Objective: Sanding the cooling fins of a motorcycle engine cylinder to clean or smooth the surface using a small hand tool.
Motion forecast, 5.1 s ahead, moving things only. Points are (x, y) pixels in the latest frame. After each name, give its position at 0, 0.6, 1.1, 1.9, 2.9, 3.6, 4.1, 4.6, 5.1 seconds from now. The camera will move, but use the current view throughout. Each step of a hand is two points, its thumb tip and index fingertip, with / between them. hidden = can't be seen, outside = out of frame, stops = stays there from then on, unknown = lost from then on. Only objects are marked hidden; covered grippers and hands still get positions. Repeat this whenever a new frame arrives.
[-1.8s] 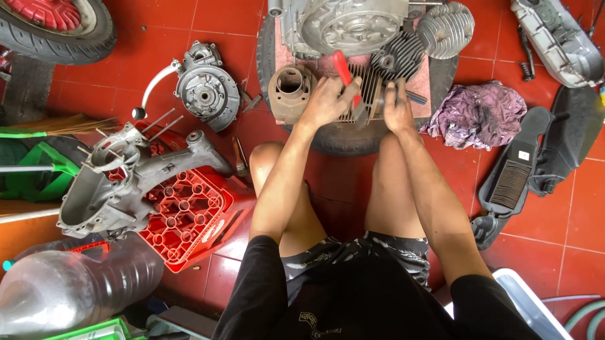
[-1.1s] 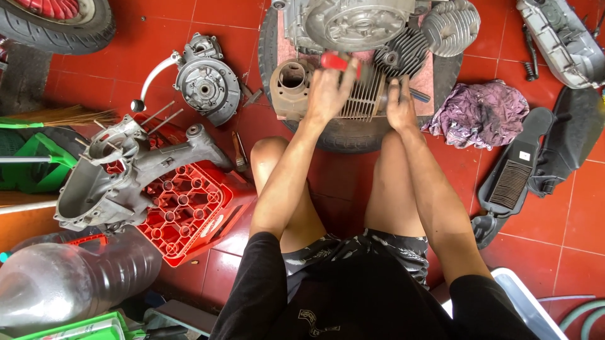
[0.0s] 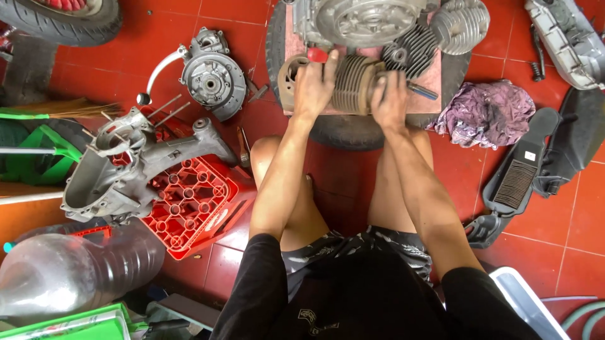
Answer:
rusty finned engine cylinder: (356, 85) (384, 76) (384, 77) (386, 79) (386, 81) (385, 81) (385, 80) (376, 81) (380, 78)
red-handled brush: (320, 58) (345, 61) (347, 55) (365, 60) (373, 64) (366, 72) (369, 77) (355, 66) (352, 76)
left hand: (336, 56)/(331, 72) (360, 57)/(363, 60) (364, 56)/(357, 67) (381, 63)/(370, 67) (379, 65)/(364, 77) (376, 67)/(366, 77) (380, 79)/(365, 87) (368, 69)/(350, 86) (371, 73)/(359, 83)
right hand: (384, 80)/(384, 80) (421, 72)/(416, 67) (418, 71)/(424, 66) (420, 71)/(423, 67) (419, 73)/(417, 68) (417, 72)/(420, 71) (417, 71)/(418, 69) (403, 72)/(399, 76) (411, 71)/(406, 75)

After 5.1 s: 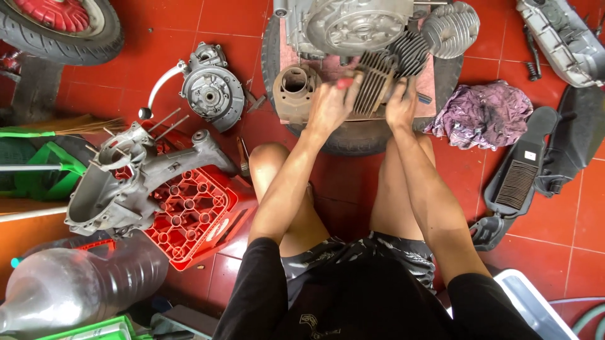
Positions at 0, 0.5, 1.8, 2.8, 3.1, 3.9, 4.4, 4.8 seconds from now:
red-handled brush: (345, 84) (355, 74) (360, 85) (363, 106) (359, 107) (362, 108) (360, 122) (354, 118)
left hand: (363, 81)/(353, 91) (369, 77)/(362, 83) (371, 90)/(360, 96) (369, 104)/(369, 99) (375, 99)/(366, 103) (373, 104)/(368, 103) (372, 115)/(369, 108) (367, 112)/(365, 105)
right hand: (404, 77)/(400, 81) (416, 77)/(421, 77) (409, 78)/(408, 76) (410, 79)/(411, 74) stops

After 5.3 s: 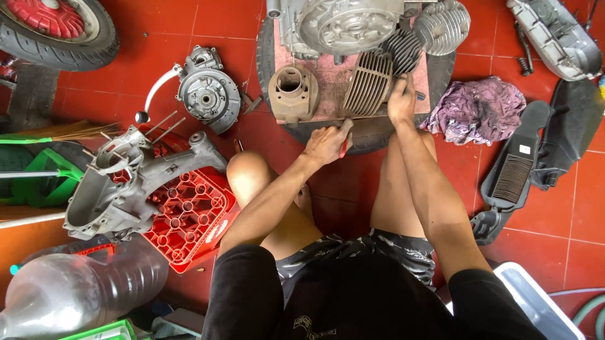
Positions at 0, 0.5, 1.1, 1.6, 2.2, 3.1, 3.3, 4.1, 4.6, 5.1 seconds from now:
red-handled brush: (345, 140) (349, 137) (348, 134) (351, 133) (357, 137) (361, 135) (362, 127) (352, 130) (350, 127) (344, 126)
left hand: (353, 140)/(348, 132) (357, 135)/(351, 130) (358, 124)/(356, 117) (364, 123)/(355, 132) (367, 129)/(361, 123) (368, 126)/(363, 122) (366, 118)/(363, 110) (362, 125)/(354, 119) (360, 125)/(353, 121) (357, 116)/(352, 113)

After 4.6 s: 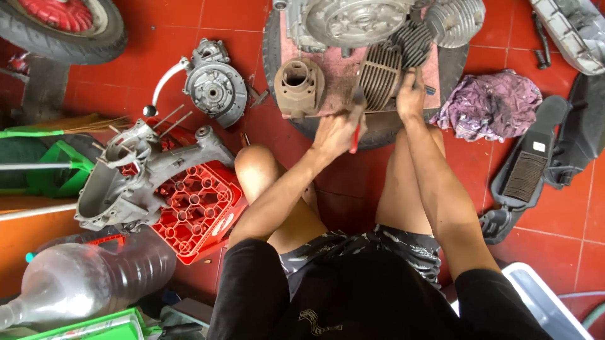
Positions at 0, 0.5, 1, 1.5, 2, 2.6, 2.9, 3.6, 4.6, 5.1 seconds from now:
rusty finned engine cylinder: (380, 76) (377, 77) (377, 78) (378, 80) (376, 78) (377, 75) (377, 72) (378, 71) (379, 66) (380, 63)
red-handled brush: (356, 123) (350, 122) (349, 133) (350, 120) (361, 131) (372, 123) (384, 110) (390, 87) (401, 70) (405, 61)
left hand: (366, 120)/(360, 116) (363, 112)/(358, 108) (356, 127)/(351, 123) (358, 115)/(351, 113) (371, 117)/(377, 104) (383, 108)/(381, 107) (394, 100)/(388, 97) (395, 99)/(383, 100) (401, 83)/(396, 80) (402, 64)/(394, 72)
right hand: (409, 66)/(414, 65) (408, 64)/(413, 64) (408, 64)/(414, 64) (408, 69)/(412, 69) (407, 67)/(413, 67) (407, 66)/(406, 65) (408, 70)/(401, 72) stops

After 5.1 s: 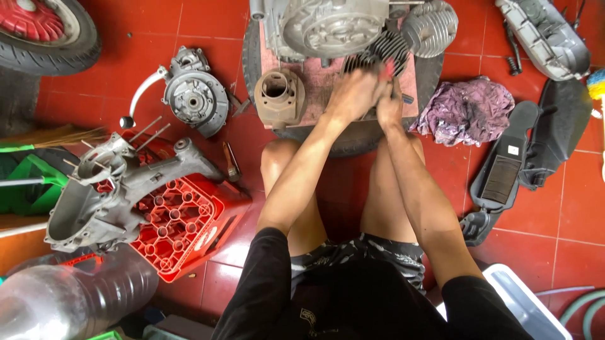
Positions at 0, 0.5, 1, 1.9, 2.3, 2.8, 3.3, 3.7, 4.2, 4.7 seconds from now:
rusty finned engine cylinder: (363, 72) (363, 72) (362, 74) (363, 74) (361, 86) (363, 83) (361, 84) (361, 80) (364, 86) (361, 87)
red-handled brush: (387, 73) (384, 74) (386, 76) (361, 104) (358, 142) (354, 124) (348, 129) (343, 123) (341, 114) (362, 116)
left hand: (383, 75)/(376, 83) (385, 76)/(377, 88) (384, 94)/(375, 97) (374, 103)/(374, 95) (364, 138)/(361, 135) (355, 136)/(356, 126) (350, 135)/(351, 117) (352, 122)/(343, 110) (352, 115)/(345, 108) (367, 120)/(357, 122)
right hand: (390, 80)/(384, 79) (390, 79)/(386, 76) (388, 81)/(390, 74) (387, 76)/(390, 74) (388, 75)/(396, 75) (390, 74)/(397, 74) (385, 72)/(397, 72) (388, 70)/(388, 70) (386, 76)/(384, 85) (387, 78)/(387, 83)

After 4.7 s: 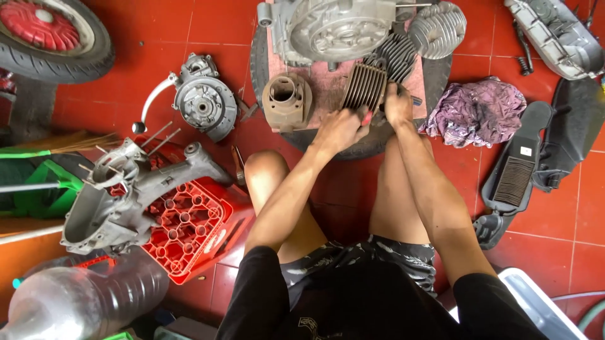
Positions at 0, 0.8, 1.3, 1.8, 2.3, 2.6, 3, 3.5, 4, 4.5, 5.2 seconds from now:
red-handled brush: (367, 119) (355, 124) (355, 139) (353, 141) (348, 140) (352, 135) (349, 131) (351, 137) (345, 138) (340, 134) (342, 118)
left hand: (372, 123)/(361, 126) (371, 110)/(366, 116) (358, 146)/(360, 131) (359, 135)/(358, 125) (358, 130)/(355, 117) (355, 135)/(354, 121) (361, 125)/(356, 115) (358, 130)/(355, 122) (350, 133)/(342, 133) (346, 136)/(342, 123) (353, 113)/(349, 102)

